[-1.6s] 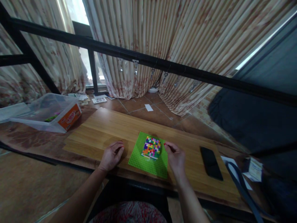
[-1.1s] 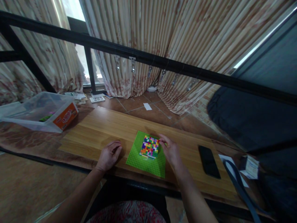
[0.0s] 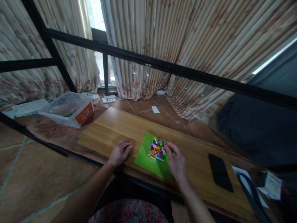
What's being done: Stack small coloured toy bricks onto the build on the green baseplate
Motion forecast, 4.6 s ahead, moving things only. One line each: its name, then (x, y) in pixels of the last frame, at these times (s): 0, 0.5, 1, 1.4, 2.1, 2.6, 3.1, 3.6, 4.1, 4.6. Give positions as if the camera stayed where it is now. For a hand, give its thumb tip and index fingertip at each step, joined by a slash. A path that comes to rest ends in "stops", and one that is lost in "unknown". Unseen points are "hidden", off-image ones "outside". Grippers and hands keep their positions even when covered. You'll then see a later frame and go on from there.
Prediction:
small orange brick: hidden (128, 145) (129, 144) (168, 146) (166, 145) (167, 144) (165, 144) hidden hidden hidden
left hand: (131, 146)/(133, 145) (127, 142)/(130, 144) (127, 142)/(130, 146) (128, 143)/(130, 145) (129, 143)/(130, 146) (129, 144)/(131, 146) (130, 144)/(131, 146) (124, 139)/(128, 141) (120, 138)/(125, 138) (121, 138)/(125, 138)
right hand: (167, 148)/(165, 144) (129, 146)/(127, 144) (132, 144)/(129, 145) (170, 148)/(167, 148) (167, 145)/(165, 146) (168, 144)/(168, 143) (166, 143)/(166, 144) (168, 144)/(166, 142) (129, 149)/(125, 146) (128, 148)/(125, 149)

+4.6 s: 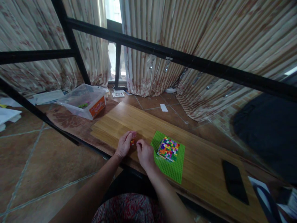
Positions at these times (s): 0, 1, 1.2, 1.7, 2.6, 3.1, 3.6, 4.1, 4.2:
small toy brick: (137, 143) (178, 146) (179, 146) (179, 145) (177, 144) hidden hidden hidden hidden
small white brick: hidden hidden hidden hidden hidden hidden hidden (138, 150) (148, 153)
right hand: (138, 144)/(135, 145) (179, 146)/(177, 145) (179, 146)/(179, 145) (180, 144)/(178, 144) (178, 143)/(176, 144) (164, 148)/(161, 145) (135, 147)/(131, 146) (141, 151)/(137, 152) (150, 155)/(146, 154)

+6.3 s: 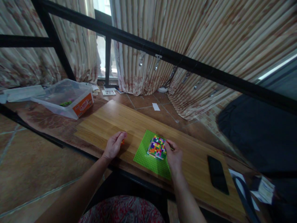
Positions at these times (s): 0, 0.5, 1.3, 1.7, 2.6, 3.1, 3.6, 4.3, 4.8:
small yellow brick: hidden (120, 143) (126, 141) (125, 140) (173, 149) (166, 146) (166, 145) (165, 145) hidden
left hand: (124, 134)/(127, 135) (118, 132)/(124, 132) (126, 137)/(127, 137) (125, 138)/(127, 143) (126, 137)/(126, 141) (126, 137)/(127, 141) (126, 137)/(127, 141) (125, 136)/(126, 139) (119, 134)/(122, 133)
right hand: (166, 143)/(165, 141) (140, 147)/(137, 145) (129, 143)/(127, 143) (127, 142)/(124, 143) (173, 151)/(172, 149) (167, 147)/(167, 145) (167, 145)/(169, 143) (167, 145)/(169, 143) (129, 144)/(125, 141)

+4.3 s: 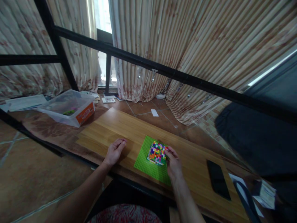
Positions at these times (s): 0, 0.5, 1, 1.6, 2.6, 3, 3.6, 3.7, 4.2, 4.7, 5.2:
small yellow-orange brick: hidden hidden hidden hidden hidden hidden hidden hidden hidden (127, 157) (157, 162)
left hand: (126, 143)/(127, 145) (120, 140)/(123, 140) (120, 140)/(123, 139) (123, 139)/(125, 140) (124, 140)/(126, 141) (124, 140)/(126, 141) (125, 141)/(126, 142) (125, 141)/(126, 142) (119, 139)/(122, 139) (121, 139)/(123, 139) (125, 141)/(125, 142)
right hand: (166, 151)/(169, 148) (130, 150)/(126, 147) (124, 148)/(121, 149) (170, 157)/(167, 156) (168, 151)/(168, 151) (167, 150)/(167, 147) (167, 151)/(166, 148) (168, 151)/(167, 148) (133, 157)/(130, 155) (126, 156)/(123, 157) (157, 167)/(155, 163)

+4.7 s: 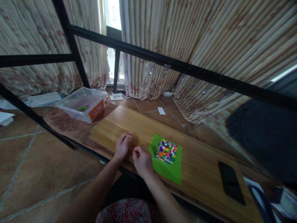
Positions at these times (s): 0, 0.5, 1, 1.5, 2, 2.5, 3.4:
small yellow-orange brick: (136, 152) (166, 159) (178, 150) (168, 145) (167, 145) (167, 145) (167, 160)
left hand: (130, 135)/(132, 135) (134, 137)/(134, 138) (135, 138)/(135, 139) (136, 138)/(135, 140) (136, 139)/(136, 140) (136, 139)/(136, 140) (168, 160)/(167, 165)
right hand: (135, 152)/(132, 153) (167, 164)/(164, 160) (180, 152)/(177, 150) (169, 146)/(167, 145) (169, 145)/(167, 145) (167, 145)/(167, 145) (167, 163)/(164, 157)

